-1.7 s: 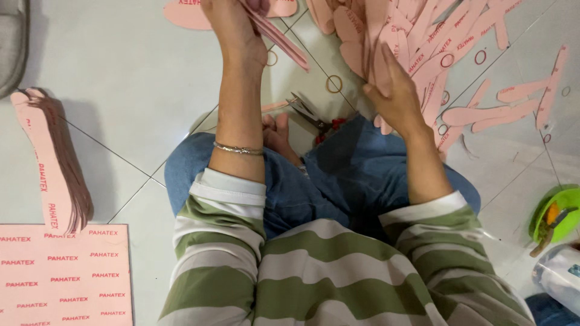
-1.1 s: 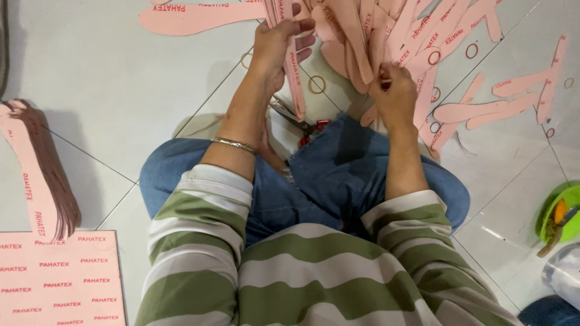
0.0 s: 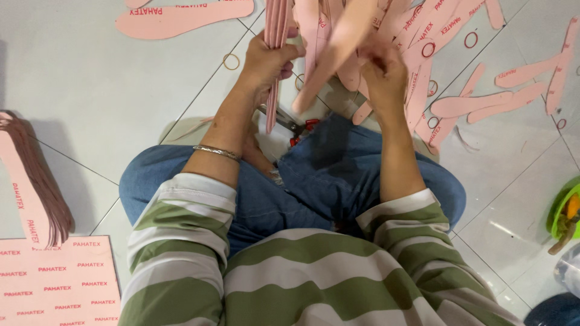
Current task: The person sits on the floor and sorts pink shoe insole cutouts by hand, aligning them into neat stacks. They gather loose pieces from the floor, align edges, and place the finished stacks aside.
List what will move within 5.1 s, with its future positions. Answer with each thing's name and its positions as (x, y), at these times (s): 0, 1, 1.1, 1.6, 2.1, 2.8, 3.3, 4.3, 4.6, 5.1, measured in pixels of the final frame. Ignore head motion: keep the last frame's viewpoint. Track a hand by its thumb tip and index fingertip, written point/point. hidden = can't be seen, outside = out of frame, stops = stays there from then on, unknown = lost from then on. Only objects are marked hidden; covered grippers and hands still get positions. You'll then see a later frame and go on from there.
thin bundle of pink insoles: (275, 45) (280, 47) (280, 44) (286, 41) (295, 50) (295, 53) (288, 48) (262, 50) (272, 44) (289, 43)
pink insole cutout: (340, 45) (348, 54) (336, 55) (327, 49) (341, 80) (338, 84) (332, 68) (322, 32) (319, 40) hidden
left hand: (302, 51)/(296, 34) (301, 29)/(305, 32) (307, 37)/(308, 28) (315, 50)/(313, 37) (325, 59)/(319, 55) (326, 67)/(319, 51) (317, 57)/(311, 45) (274, 20)/(270, 24) (278, 12)/(286, 18) (316, 45)/(305, 42)
right hand: (365, 61)/(372, 43) (366, 82)/(356, 74) (348, 85)/(339, 79) (326, 85)/(330, 71) (353, 69)/(351, 70) (351, 67)/(348, 68) (352, 66)/(350, 65) (359, 54)/(365, 39) (341, 70)/(337, 56) (299, 100)/(303, 75)

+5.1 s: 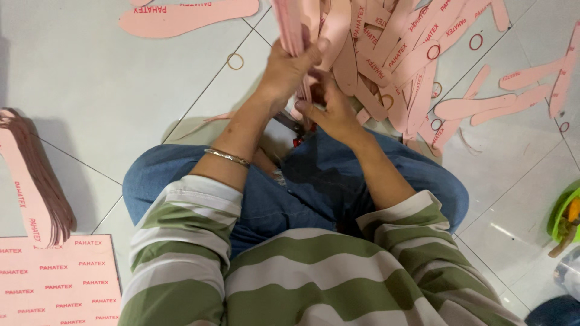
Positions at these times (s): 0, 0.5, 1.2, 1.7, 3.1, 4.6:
thin bundle of pink insoles: (295, 41) (317, 36) (257, 39) (238, 29) (234, 11) (261, 50)
heap of loose pink insoles: (391, 43) (391, 43) (385, 43) (386, 31) (390, 39) (382, 63)
left hand: (322, 44)/(311, 40) (321, 41)/(265, 19) (262, 8)/(258, 10) outside outside (280, 25)/(275, 22)
right hand: (304, 99)/(308, 73) (317, 87)/(315, 91) (310, 95)/(309, 74) (317, 49)/(347, 0) (403, 63)/(407, 53) (379, 63)/(376, 41)

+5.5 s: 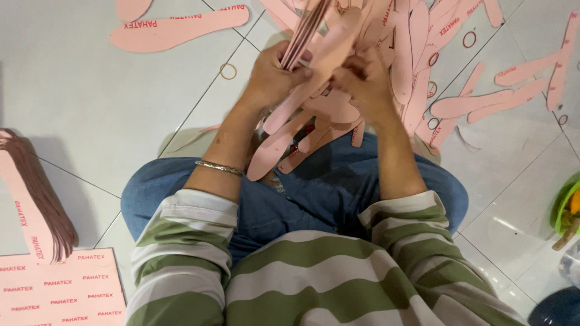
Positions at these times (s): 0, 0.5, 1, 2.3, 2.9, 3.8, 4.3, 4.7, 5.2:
thin bundle of pink insoles: (297, 47) (302, 62) (283, 44) (272, 53) (232, 35) (307, 32) (308, 30) (325, 42) (332, 46)
pink insole cutout: hidden hidden hidden (357, 41) (299, 40) hidden hidden hidden hidden
left hand: (313, 72)/(307, 59) (316, 59)/(325, 61) (305, 45)/(304, 47) (301, 40)/(293, 45) (247, 3)/(242, 14) (331, 34)/(329, 38) (323, 28)/(291, 14) (337, 24)/(346, 13) (344, 47)/(360, 50)
right hand: (339, 68)/(348, 39) (330, 73)/(334, 52) (295, 101)/(306, 61) (380, 50)/(383, 43) (338, 68)/(339, 55) (307, 90)/(311, 61) (326, 78)/(331, 60) (337, 65)/(313, 74) (347, 79)/(352, 61)

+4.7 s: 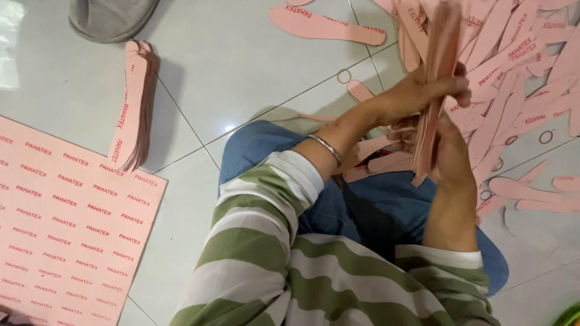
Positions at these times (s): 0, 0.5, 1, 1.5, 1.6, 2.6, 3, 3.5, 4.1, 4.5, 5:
thin bundle of pink insoles: (437, 91) (435, 97) (426, 104) (417, 102) (418, 103) (405, 82) (427, 106) (423, 109) (431, 109) (446, 109) (455, 117)
left hand: (461, 82)/(460, 75) (446, 101)/(454, 109) (438, 119)/(440, 116) (429, 117)/(432, 116) (428, 120)/(432, 117) (423, 86)/(422, 74) (430, 100)/(437, 95) (429, 102)/(433, 100) (433, 98)/(436, 98) (429, 92)/(435, 95) (424, 83)/(434, 90)
right hand: (440, 113)/(413, 112) (438, 128)/(449, 115) (471, 115)/(466, 103) (444, 117)/(444, 114) (444, 116)/(447, 113) (490, 120)/(492, 109) (454, 118)/(455, 104) (439, 119)/(441, 107) (445, 118)/(446, 107) (468, 120)/(468, 108) (470, 116)/(462, 103)

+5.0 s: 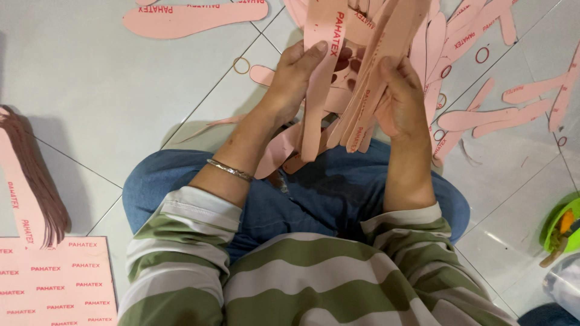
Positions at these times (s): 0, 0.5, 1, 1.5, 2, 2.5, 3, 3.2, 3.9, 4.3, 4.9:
thin bundle of pink insoles: (370, 68) (340, 81) (328, 27) (328, 33) (311, 123) (302, 203) (337, 154) (377, 149) (387, 160) (359, 176) (244, 191)
thick stack of pink insoles: (26, 179) (26, 179) (26, 179) (26, 179) (26, 179) (26, 179) (26, 179) (29, 164) (64, 146) (93, 222) (197, 199)
left hand: (323, 43)/(340, 46) (328, 47)/(332, 44) (294, 13)/outside (320, 19)/outside (327, 97)/(340, 92) (320, 186)/(326, 174) (138, 122)/(48, 109) (50, 151)/outside (72, 153)/(42, 155) (85, 216)/(72, 203) (202, 196)/(219, 170)
right hand: (384, 63)/(373, 49) (342, 79)/(336, 62) (331, 60)/(337, 37) (323, 60)/(335, 27) (337, 159)/(371, 104) (319, 208)/(320, 159) (336, 188)/(326, 154) (368, 182)/(360, 147) (398, 183)/(368, 149) (368, 205)/(359, 172) (256, 215)/(245, 195)

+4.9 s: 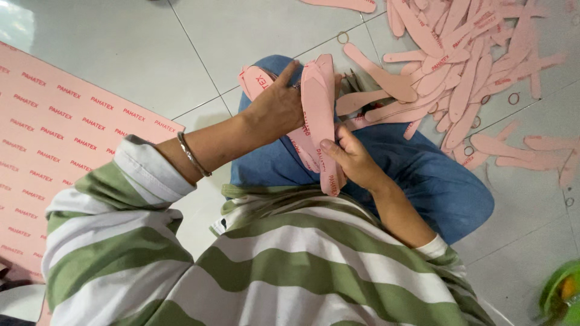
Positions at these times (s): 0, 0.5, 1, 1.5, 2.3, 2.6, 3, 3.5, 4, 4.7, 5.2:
thin bundle of pink insoles: (322, 122) (320, 128) (353, 134) (355, 142) hidden hidden hidden hidden hidden hidden hidden
thick stack of pink insoles: (283, 118) (284, 117) (326, 115) (346, 138) (274, 129) (214, 78) (202, 107) (206, 111) (197, 100) (191, 71) (308, 110)
left hand: (287, 117)/(307, 103) (286, 131)/(243, 70) (336, 136)/(324, 101) (362, 164)/(360, 111) (289, 139)/(307, 108) (234, 93)/(215, 62) (222, 116)/(194, 82) (226, 115)/(207, 92) (218, 110)/(188, 76) (233, 117)/(228, 80) (318, 177)/(341, 118)
right hand: (325, 143)/(318, 130) (322, 149)/(319, 136) (344, 160)/(345, 136) (344, 167)/(367, 133) (316, 154)/(324, 117) (365, 137)/(382, 109) (373, 148)/(376, 130) (367, 152)/(366, 137) (368, 154)/(366, 141) (310, 177)/(348, 113) (318, 192)/(311, 158)

